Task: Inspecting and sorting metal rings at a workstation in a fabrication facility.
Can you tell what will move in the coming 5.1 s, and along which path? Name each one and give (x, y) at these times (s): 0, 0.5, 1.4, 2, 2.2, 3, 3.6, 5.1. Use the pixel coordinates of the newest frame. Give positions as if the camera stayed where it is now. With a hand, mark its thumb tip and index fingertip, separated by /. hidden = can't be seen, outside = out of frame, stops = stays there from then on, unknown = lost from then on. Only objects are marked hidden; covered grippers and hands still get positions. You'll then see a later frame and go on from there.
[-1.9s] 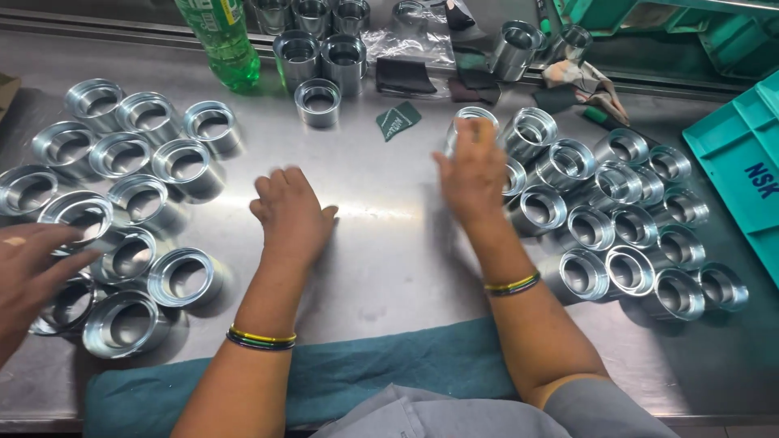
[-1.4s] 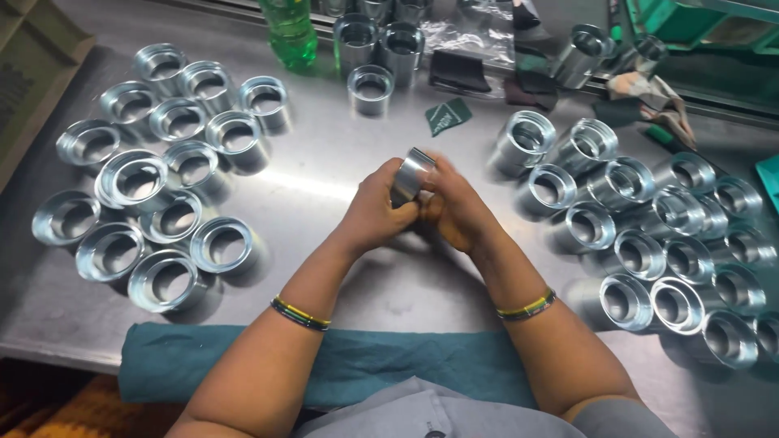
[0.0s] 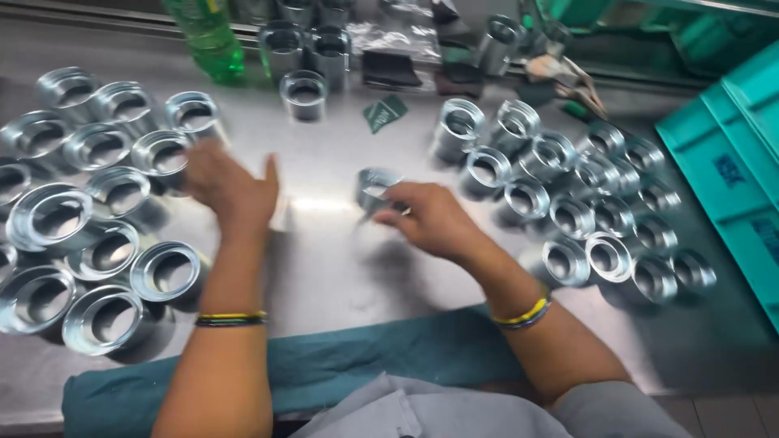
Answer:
shiny metal ring: (380, 191) (434, 150) (499, 160) stops
shiny metal ring: (163, 157) (315, 179) (343, 179) (338, 173) (329, 181) (502, 261) (509, 240) (509, 240)
shiny metal ring: (195, 118) (195, 118) (195, 118) (195, 118) (195, 118) (179, 127) (330, 193) (352, 198)
left hand: (270, 158)/(206, 140) (335, 186)/(315, 178) (350, 209)/(346, 170) (341, 204)/(343, 183) (288, 160)/(311, 176) (230, 156)/(202, 121) (344, 218)/(342, 193) (352, 237)/(350, 185)
right hand: (377, 219)/(384, 203) (417, 156)/(427, 133) (362, 160)/(337, 161) (326, 180)/(334, 142) (360, 171)/(342, 179) (476, 273)/(472, 254) (355, 171)/(323, 196) (366, 172)/(344, 184)

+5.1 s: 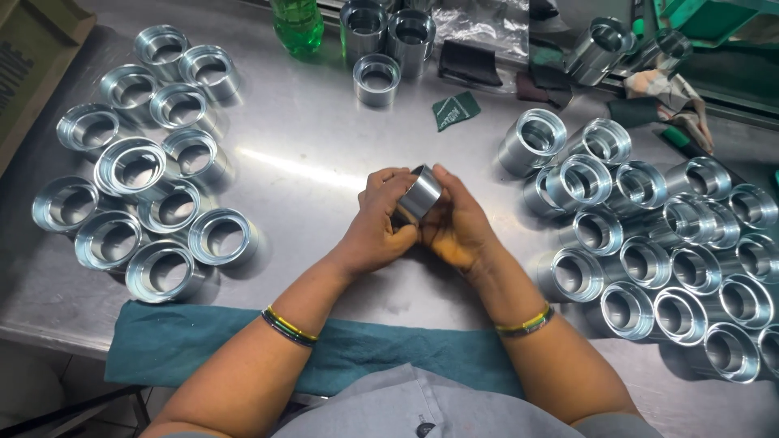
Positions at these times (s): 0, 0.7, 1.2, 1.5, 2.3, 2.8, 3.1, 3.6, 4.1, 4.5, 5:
shiny metal ring: (419, 193) (465, 211) (536, 224) stops
shiny metal ring: (194, 156) (194, 156) (309, 167) (413, 184) (422, 190) (411, 196) (414, 221) (671, 250) (646, 253) stops
shiny metal ring: (130, 168) (130, 168) (130, 168) (130, 168) (130, 168) (130, 168) (130, 168) (277, 175) (416, 182) (436, 202) (436, 204)
left hand: (411, 232)/(419, 179) (322, 152)/(252, 127) (340, 180)/(321, 172) (423, 208)/(418, 185) (415, 225)/(417, 176) (412, 209)/(412, 191) (392, 161)/(401, 185) (222, 159)/(173, 146) (423, 207)/(420, 182) (438, 233)/(434, 193) (434, 240)/(431, 190)
right hand: (439, 169)/(413, 177) (453, 243)/(463, 232) (421, 232)/(426, 224) (452, 180)/(424, 194) (447, 167)/(408, 180) (432, 186)/(421, 171) (423, 237)/(421, 232) (612, 253)/(643, 236) (470, 184)/(419, 211) (429, 225)/(438, 179) (441, 211)/(441, 177)

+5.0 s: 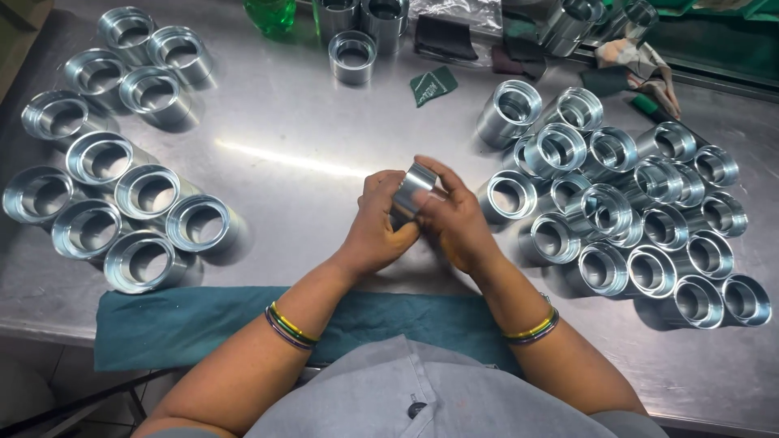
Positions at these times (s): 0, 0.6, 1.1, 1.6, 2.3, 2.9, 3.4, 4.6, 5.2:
shiny metal ring: (415, 190) (410, 213) (580, 224) stops
shiny metal ring: (201, 225) (201, 225) (220, 230) (377, 181) (390, 178) (377, 203) (528, 181) (499, 177) (499, 177)
shiny metal ring: (101, 161) (101, 161) (101, 161) (101, 161) (101, 161) (101, 161) (136, 158) (358, 149) (411, 174)
left hand: (415, 227)/(409, 175) (389, 182)/(391, 187) (265, 234)/(230, 229) (393, 198)/(383, 162) (394, 211)/(395, 164) (374, 164)/(385, 173) (175, 156)/(91, 131) (376, 164)/(371, 142) (405, 204)/(402, 154)
right hand: (420, 197)/(419, 161) (451, 187)/(431, 204) (548, 228)/(558, 223) (366, 187)/(382, 135) (417, 149)/(390, 150) (417, 170)/(404, 187) (494, 199)/(505, 187) (429, 150)/(451, 125) (399, 174)/(407, 133)

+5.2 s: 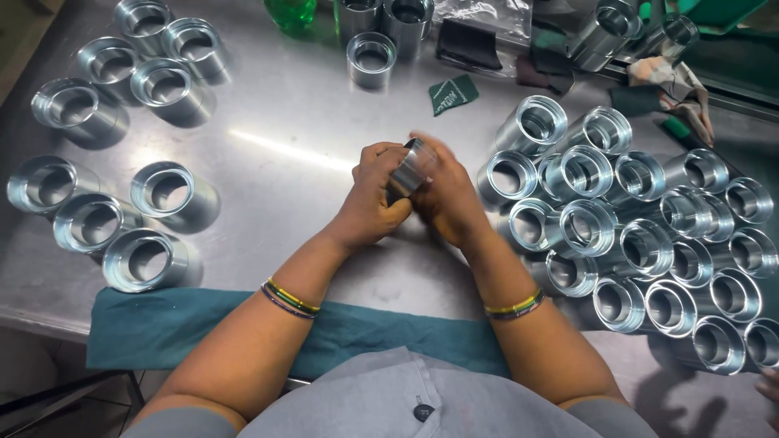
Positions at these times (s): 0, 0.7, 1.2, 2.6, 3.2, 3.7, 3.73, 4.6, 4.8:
shiny metal ring: (413, 168) (410, 170) (407, 192) (545, 175) stops
shiny metal ring: (169, 193) (169, 193) (169, 193) (396, 161) (394, 172) (385, 188) (400, 184) (488, 213) (488, 213)
shiny metal ring: (168, 89) (168, 89) (168, 89) (168, 89) (168, 89) (168, 89) (168, 89) (387, 167) (394, 166)
left hand: (409, 200)/(408, 151) (407, 203)/(409, 158) (348, 142)/(330, 123) (396, 200)/(398, 160) (397, 205)/(403, 182) (331, 129)/(309, 110) (316, 122)/(292, 102) (392, 196)/(392, 157) (391, 203)/(393, 154)
right hand: (403, 169)/(413, 129) (424, 156)/(408, 140) (412, 206)/(412, 212) (415, 162)/(396, 145) (385, 183)/(396, 143) (380, 218)/(385, 216) (395, 215)/(402, 209) (410, 156)/(390, 154) (405, 161)/(396, 146)

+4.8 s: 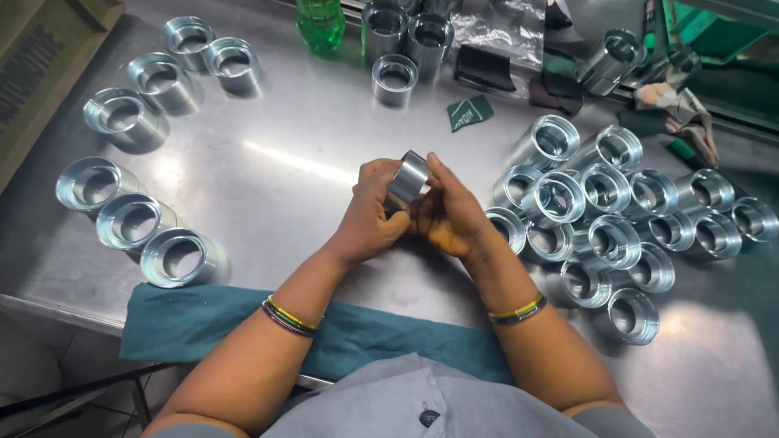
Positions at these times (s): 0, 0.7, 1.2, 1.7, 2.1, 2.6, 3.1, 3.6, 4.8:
shiny metal ring: (408, 179) (404, 172) (391, 199) (497, 244) (571, 292) (571, 303) stops
shiny metal ring: (177, 258) (177, 258) (177, 258) (177, 258) (211, 231) (335, 193) (372, 144) (411, 161) (414, 178)
left hand: (401, 214)/(405, 165) (406, 201)/(405, 175) (344, 136)/(350, 137) (293, 177)/(282, 166) (234, 223)/(198, 242) (289, 148)/(305, 156) (377, 128)/(370, 114) (413, 188)/(410, 157) (406, 217)/(415, 165)
right hand: (418, 173)/(409, 157) (409, 171)/(405, 149) (389, 226)/(392, 213) (486, 276)/(495, 247) (574, 318)/(573, 299) (405, 346)/(419, 301) (441, 317)/(438, 296) (453, 161)/(407, 171) (442, 160)/(406, 174)

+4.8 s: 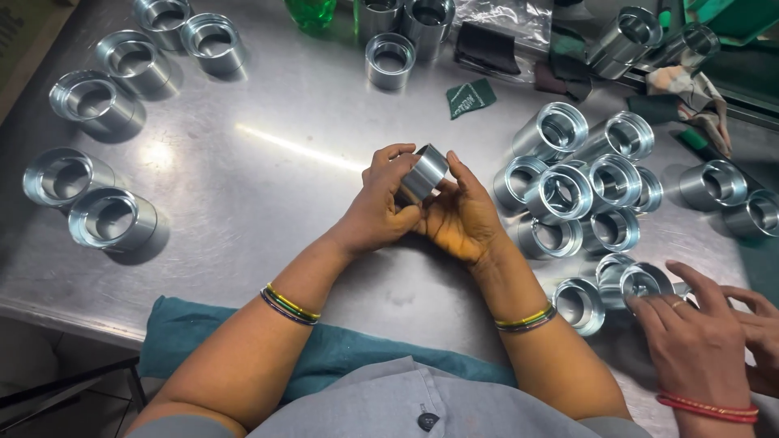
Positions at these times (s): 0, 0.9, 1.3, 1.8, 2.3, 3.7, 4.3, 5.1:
shiny metal ring: (421, 173) (413, 163) (403, 164) (428, 194) (506, 243) stops
shiny metal ring: (110, 220) (110, 220) (110, 220) (110, 220) (136, 201) (404, 170) (389, 173) (462, 183)
left hand: (414, 214)/(423, 159) (391, 152)/(400, 158) (371, 141)/(398, 150) (405, 139)/(431, 152) (199, 201)/(174, 204) (401, 199)/(401, 151) (396, 187)/(397, 167) (225, 124)/(223, 118)
right hand: (452, 155)/(414, 169) (449, 165)/(423, 176) (403, 196)/(433, 136) (419, 227)/(417, 197) (424, 218)/(424, 193) (405, 170)/(409, 132) (428, 152)/(404, 151) (457, 199)/(466, 193)

